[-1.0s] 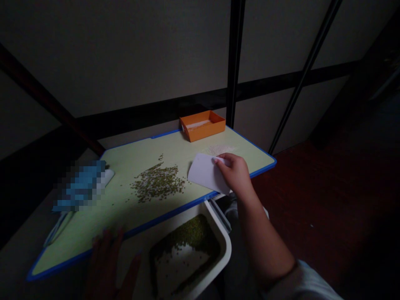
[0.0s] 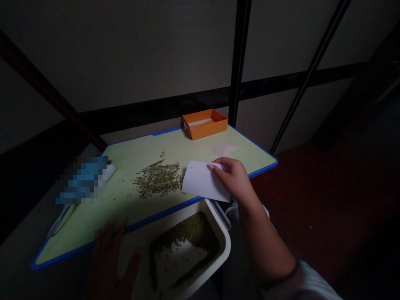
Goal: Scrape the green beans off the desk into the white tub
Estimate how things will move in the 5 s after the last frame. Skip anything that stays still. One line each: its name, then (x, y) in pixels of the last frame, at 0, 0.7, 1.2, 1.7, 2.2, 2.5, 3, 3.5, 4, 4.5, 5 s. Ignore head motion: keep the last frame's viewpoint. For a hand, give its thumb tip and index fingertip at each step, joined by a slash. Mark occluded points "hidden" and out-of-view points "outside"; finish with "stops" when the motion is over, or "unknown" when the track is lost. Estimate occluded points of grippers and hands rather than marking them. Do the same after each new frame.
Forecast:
white plastic scraper: (204, 180) (208, 175) (207, 166) (201, 169) (204, 170) (216, 165) (211, 157) (196, 165) (209, 176) (214, 169) (213, 165)
right hand: (211, 165)/(209, 169) (217, 161)/(216, 164) (217, 154)/(214, 156) (211, 156)/(207, 159) (215, 157)/(213, 160) (227, 153)/(225, 155) (222, 147)/(217, 146) (208, 152)/(201, 152) (222, 161)/(217, 164) (226, 156)/(221, 157) (229, 151)/(224, 154)

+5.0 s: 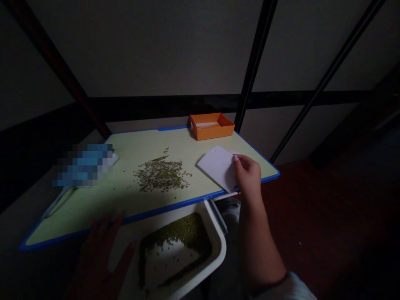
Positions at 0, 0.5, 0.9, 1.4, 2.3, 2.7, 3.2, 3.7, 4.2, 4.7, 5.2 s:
white plastic scraper: (217, 167) (221, 164) (208, 167) (205, 171) (225, 166) (219, 168) (223, 171) (225, 173) (223, 160) (209, 151) (216, 160)
left hand: (128, 244)/(120, 218) (128, 243)/(121, 218) (127, 243)/(120, 218) (129, 243)/(120, 218) (128, 243)/(121, 218) (127, 244)/(120, 218) (128, 244)/(120, 218) (142, 235)/(138, 208) (151, 227)/(149, 201) (151, 228)/(150, 202) (149, 230)/(146, 204)
right hand: (235, 157)/(229, 159) (235, 155)/(229, 155) (220, 156)/(215, 152) (219, 159)/(212, 157) (241, 156)/(236, 155) (233, 158)/(228, 156) (237, 159)/(233, 159) (237, 160)/(232, 159) (233, 147)/(227, 148) (213, 140)/(208, 142) (221, 145)/(217, 148)

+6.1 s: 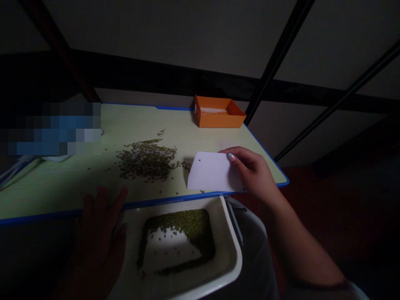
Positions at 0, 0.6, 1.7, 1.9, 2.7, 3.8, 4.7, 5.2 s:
white plastic scraper: (213, 172) (201, 176) (188, 175) (180, 177) (189, 199) (206, 192) (229, 173) (217, 187)
left hand: (123, 224)/(123, 194) (120, 224)/(119, 195) (114, 229)/(114, 198) (113, 228)/(114, 197) (109, 229)/(107, 198) (109, 228)/(108, 197) unknown
right hand: (229, 156)/(219, 156) (220, 162)/(210, 159) (208, 161)/(197, 159) (200, 161)/(189, 160) (219, 218)/(200, 211) (223, 214)/(211, 204) (245, 192)/(235, 183) (237, 206)/(226, 197)

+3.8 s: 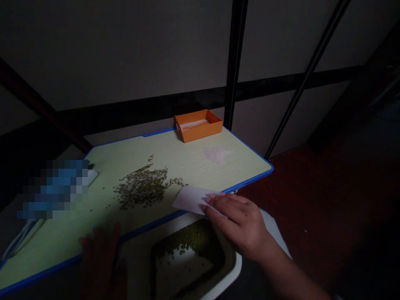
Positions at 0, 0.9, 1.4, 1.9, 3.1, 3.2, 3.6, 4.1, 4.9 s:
white plastic scraper: (196, 201) (214, 177) (205, 193) (194, 183) (195, 195) (195, 193) (201, 199) (194, 202) (195, 206)
right hand: (214, 216)/(202, 210) (233, 191)/(222, 185) (225, 206)/(215, 201) (216, 189)/(204, 186) (218, 200)/(204, 198) (221, 198)/(206, 196) (228, 204)/(214, 203) (218, 209)/(206, 207) (217, 211)/(204, 206)

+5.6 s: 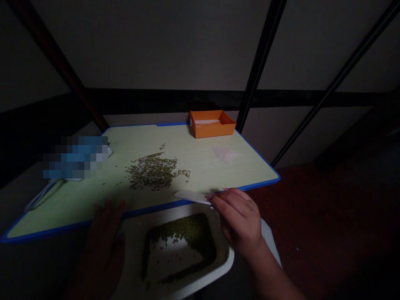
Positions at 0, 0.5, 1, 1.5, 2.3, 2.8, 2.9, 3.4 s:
white plastic scraper: (196, 197) (190, 209) (200, 187) (190, 178) (189, 202) (201, 185) (203, 184) (214, 177)
right hand: (219, 210)/(207, 201) (217, 219)/(204, 213) (221, 194)/(209, 185) (203, 165)/(195, 166) (196, 224)/(192, 220) (208, 202)/(200, 197) (211, 202)/(201, 196) (223, 194)/(213, 186)

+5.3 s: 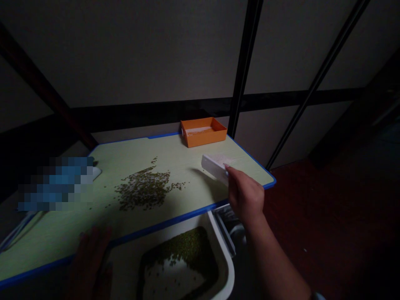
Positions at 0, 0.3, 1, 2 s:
right hand: (231, 178)/(223, 167) (234, 163)/(228, 154) (227, 167)/(221, 158) (230, 161)/(225, 157)

